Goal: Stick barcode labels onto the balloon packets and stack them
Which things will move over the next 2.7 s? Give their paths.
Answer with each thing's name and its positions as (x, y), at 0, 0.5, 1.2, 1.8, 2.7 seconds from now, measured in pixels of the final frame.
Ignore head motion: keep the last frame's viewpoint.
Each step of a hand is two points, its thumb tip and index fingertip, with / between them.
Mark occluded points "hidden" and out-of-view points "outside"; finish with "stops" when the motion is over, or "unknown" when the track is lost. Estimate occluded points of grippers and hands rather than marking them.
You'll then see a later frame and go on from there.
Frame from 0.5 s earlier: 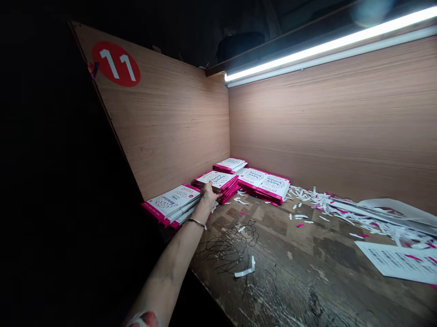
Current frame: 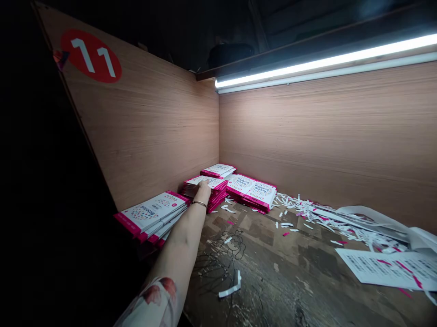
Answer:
bundle of pink and white balloon packets: (229, 199) (277, 218) (378, 321) (381, 321) outside

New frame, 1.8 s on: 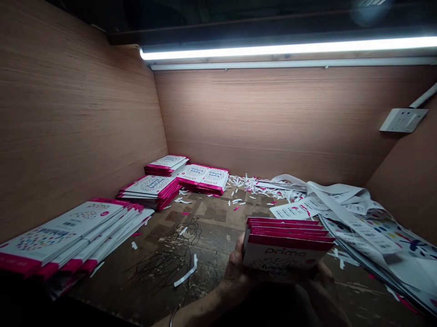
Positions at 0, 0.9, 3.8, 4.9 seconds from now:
bundle of pink and white balloon packets: (285, 252) (276, 261) hidden (253, 244)
white paper band: hidden hidden (259, 181) (255, 237)
left hand: (274, 282)/(255, 233) (266, 258)/(267, 242) unknown
right hand: (290, 266)/(297, 256) (282, 247)/(281, 240) (261, 176)/(263, 181) (262, 221)/(262, 223)

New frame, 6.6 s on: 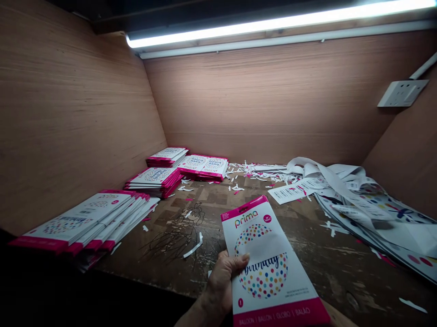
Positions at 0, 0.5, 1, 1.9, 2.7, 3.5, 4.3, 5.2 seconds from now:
bundle of pink and white balloon packets: (265, 266) (251, 252) (291, 227) (279, 261) (276, 260) (275, 256) stops
white paper band: (262, 248) (251, 244) (289, 217) (277, 255) (277, 260) (274, 251) stops
left hand: (250, 258)/(250, 246) (241, 248)/(242, 238) (243, 251)/(258, 251) unknown

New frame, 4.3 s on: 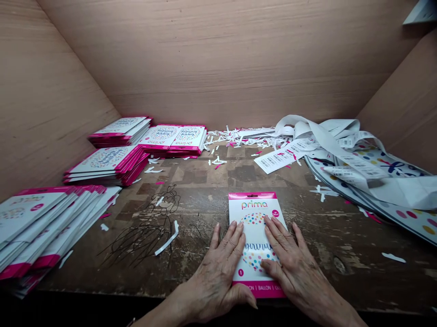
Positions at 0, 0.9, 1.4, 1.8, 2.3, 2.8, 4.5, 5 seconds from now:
bundle of pink and white balloon packets: (257, 243) (257, 243) (257, 243) (257, 243) (257, 243) (257, 243) outside outside
white barcode label: hidden outside outside (400, 277) (265, 230) (261, 231) hidden hidden
left hand: (255, 309)/(251, 236) (255, 309)/(261, 237) unknown
right hand: (264, 262)/(262, 228) (265, 261)/(264, 225) outside unknown

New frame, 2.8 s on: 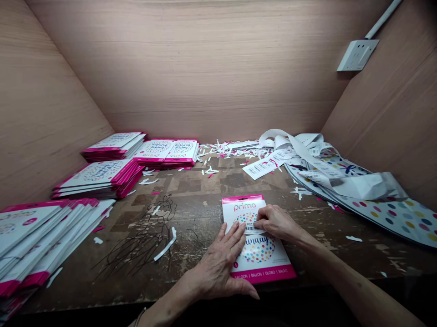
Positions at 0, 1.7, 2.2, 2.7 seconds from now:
bundle of pink and white balloon packets: (255, 238) outside outside outside
stack of banded balloon packet bundles: (48, 253) (48, 253) (48, 253) (38, 273)
left hand: (255, 301)/(252, 236) outside outside outside

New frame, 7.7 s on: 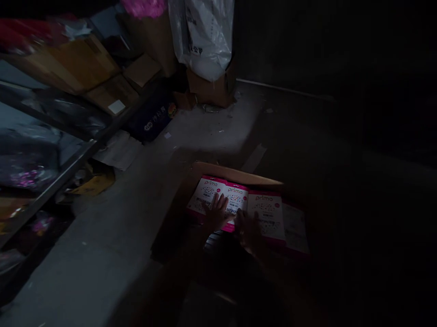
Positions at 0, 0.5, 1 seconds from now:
left hand: (232, 215)/(229, 199) (235, 236)/(237, 206) (231, 205)/(227, 192)
right hand: (236, 230)/(233, 216) (242, 232)/(249, 214) (235, 227)/(230, 212)

